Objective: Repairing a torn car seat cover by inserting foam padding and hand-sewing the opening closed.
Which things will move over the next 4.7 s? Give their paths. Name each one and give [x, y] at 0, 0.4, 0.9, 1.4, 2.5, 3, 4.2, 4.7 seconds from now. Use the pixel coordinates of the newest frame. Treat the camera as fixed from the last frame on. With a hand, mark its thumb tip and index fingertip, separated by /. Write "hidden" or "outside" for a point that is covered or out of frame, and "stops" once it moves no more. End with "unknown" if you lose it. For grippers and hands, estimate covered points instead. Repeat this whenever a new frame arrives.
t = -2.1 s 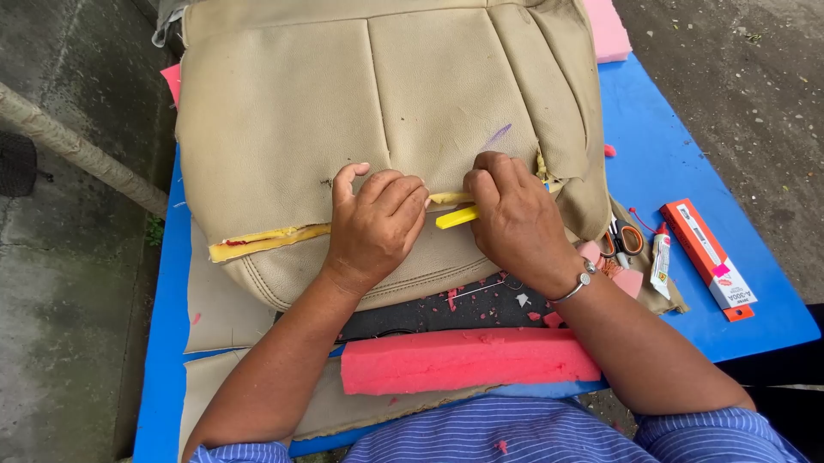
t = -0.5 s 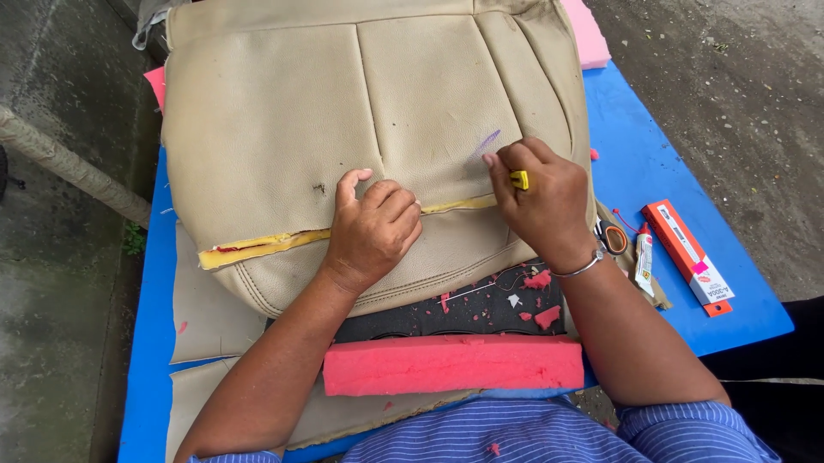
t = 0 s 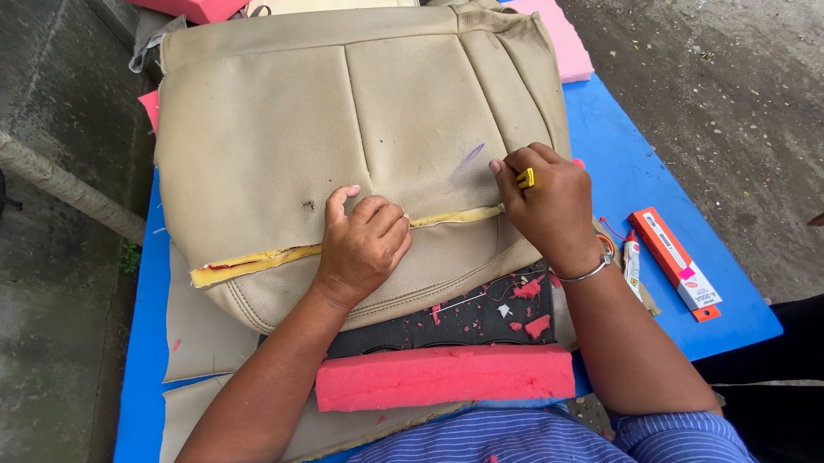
yellow utility knife: [525, 177] [509, 204] [500, 208] [517, 197] [420, 220] [424, 227] [385, 228] [299, 230]
left hand: [403, 218]/[401, 225] [404, 216]/[402, 223] [406, 216]/[402, 224] [404, 215]/[399, 224] [366, 216]/[357, 226] [367, 214]/[360, 220] [324, 223]/[319, 232] [242, 242]/[274, 247]
right hand: [497, 161]/[507, 173] [479, 186]/[479, 186] [486, 201]/[481, 204] [502, 187]/[506, 191] [401, 216]/[403, 219] [402, 218]/[404, 228] [363, 219]/[366, 224] [285, 238]/[282, 232]

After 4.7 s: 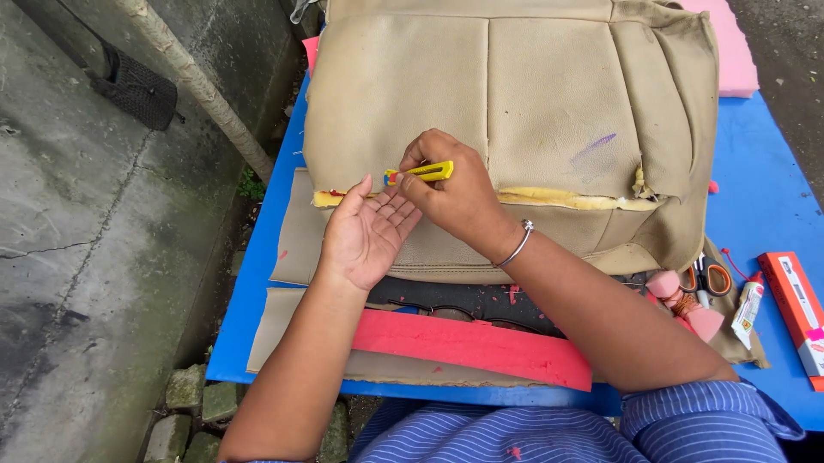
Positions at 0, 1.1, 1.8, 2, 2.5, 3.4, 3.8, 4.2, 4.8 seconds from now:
yellow utility knife: [422, 172] [538, 230] [549, 149] [538, 145] [549, 143] [531, 304] [596, 268] [566, 313] [567, 308]
left hand: [368, 173]/[390, 187] [387, 203]/[388, 199] [473, 244]/[466, 222] [480, 260]/[468, 213] [459, 236]/[459, 222] [485, 217]/[483, 212] [495, 254]/[518, 195] [513, 247]/[510, 222] [494, 302]/[497, 247]
right hand: [408, 176]/[407, 171] [510, 223]/[511, 183] [473, 175]/[479, 179] [457, 174]/[473, 178] [467, 181]/[479, 181] [540, 290]/[529, 269] [590, 273]/[585, 239] [572, 316]/[556, 296] [508, 206]/[507, 199]

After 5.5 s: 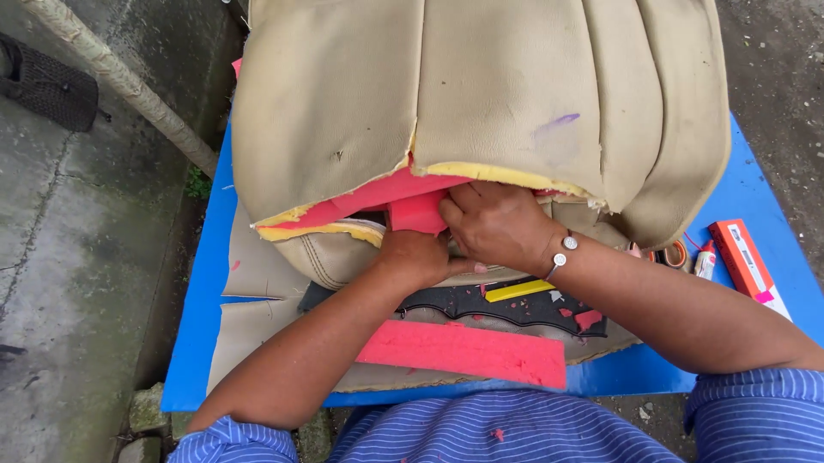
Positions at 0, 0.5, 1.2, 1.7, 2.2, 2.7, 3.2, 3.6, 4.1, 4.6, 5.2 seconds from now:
beige car seat cover: [444, 93] [453, 112] [460, 117] [450, 126] [454, 127] [454, 114] [451, 115] [457, 109] [449, 117] [451, 115] [443, 134]
long red foam pad: [406, 186] [482, 165] [486, 164] [464, 179] stops
red foam block: [417, 213] [468, 228] [513, 257] [527, 228] [513, 207] [513, 207] [513, 207] [513, 207] [513, 207] [477, 208] [452, 216]
left hand: [487, 260]/[451, 224] [466, 184]/[475, 171] [456, 196]/[480, 170] [469, 250]/[480, 223] [553, 210]/[556, 220] [579, 183]/[579, 191] [566, 192]/[571, 191] [568, 187]/[571, 185] [533, 199]/[536, 192] [505, 235]/[505, 188] [491, 230]/[497, 194]
right hand: [456, 214]/[450, 205] [466, 215]/[462, 202] [483, 252]/[487, 208] [549, 281]/[546, 265] [566, 307]/[561, 286] [630, 235]/[636, 194] [662, 234]/[664, 190] [585, 224]/[584, 222] [561, 210]/[566, 194] [554, 191]/[551, 189] [569, 230]/[557, 232]

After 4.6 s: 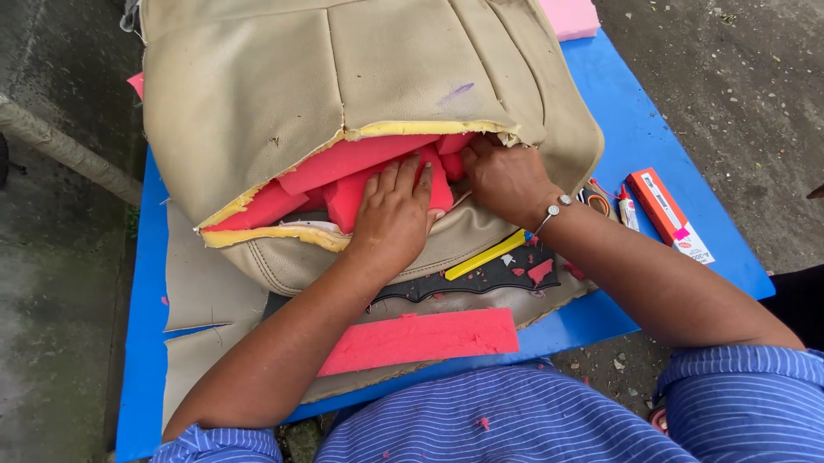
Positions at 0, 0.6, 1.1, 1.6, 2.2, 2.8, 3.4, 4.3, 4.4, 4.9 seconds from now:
beige car seat cover: [360, 105] [359, 126] [358, 125] [341, 120] [337, 112] [337, 107] [350, 129] [349, 149] [346, 153] [354, 152]
long red foam pad: [355, 157] [355, 157] [355, 157] [302, 181] [303, 188] [278, 181] [320, 205] [331, 223] [378, 224] [378, 224]
red foam block: [380, 190] [380, 205] [379, 204] [350, 213] [350, 213] [350, 213] hidden hidden hidden hidden
left hand: [436, 214]/[427, 168] [427, 212]/[426, 176] [425, 234]/[428, 185] [281, 151]/[284, 125] [263, 147]/[275, 133] [269, 222]/[224, 184] [246, 247]/[250, 239] [257, 279]/[242, 247] [225, 270]/[218, 263] [300, 251]/[286, 223]
right hand: [474, 164]/[472, 162] [492, 199]/[483, 202] [476, 211]/[477, 194] [375, 174]/[318, 152] [378, 218]/[350, 208] [328, 175]/[275, 143] [350, 215]/[312, 197] [344, 265]/[318, 228] [346, 331]/[321, 289] [397, 405]/[366, 354]

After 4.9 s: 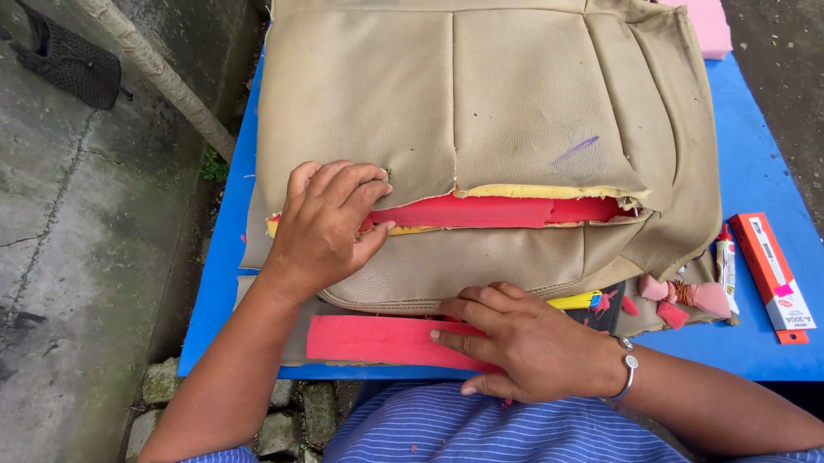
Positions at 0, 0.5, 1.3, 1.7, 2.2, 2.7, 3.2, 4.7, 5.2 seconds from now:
beige car seat cover: [466, 134] [467, 125] [470, 125] [476, 122] [475, 122] [472, 123] [470, 117] [465, 115] [465, 113]
left hand: [389, 220]/[385, 190] [455, 201]/[446, 195] [470, 202]/[479, 188] [477, 221]/[485, 197] [498, 228]/[505, 189] [488, 227]/[495, 185] [426, 210]/[440, 188] [372, 228]/[366, 217] [371, 212]/[372, 210]
right hand: [459, 391]/[433, 334] [524, 196]/[520, 200] [508, 249]/[512, 215] [524, 276]/[528, 249] [527, 207]/[527, 204] [504, 218]/[510, 207] [503, 219]/[481, 211] [475, 211]/[448, 197] [475, 207]/[447, 196]

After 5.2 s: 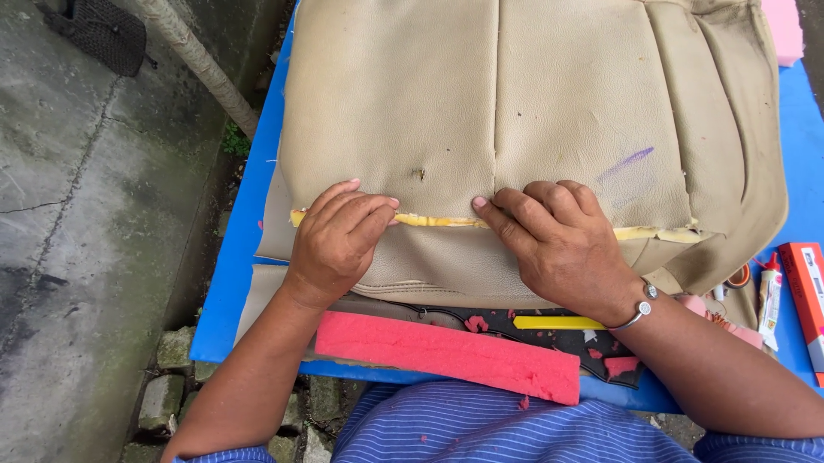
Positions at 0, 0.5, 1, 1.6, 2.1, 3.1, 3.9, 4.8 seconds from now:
yellow utility knife: [566, 323] [566, 323] [566, 323] [571, 325] [681, 241] [613, 267] [622, 286] [638, 268]
left hand: [396, 214]/[396, 212] [507, 226]/[525, 180] [514, 222]/[534, 210] [516, 218]/[540, 210] [520, 220]/[539, 207] [519, 225]/[535, 211] [531, 234]/[573, 214] [535, 223]/[555, 213]
right hand: [508, 219]/[479, 205] [512, 218]/[508, 203] [586, 269]/[578, 258] [607, 339]/[582, 312] [658, 250]/[670, 219] [616, 245]/[617, 224] [628, 241]/[630, 238] [627, 234]/[648, 208]

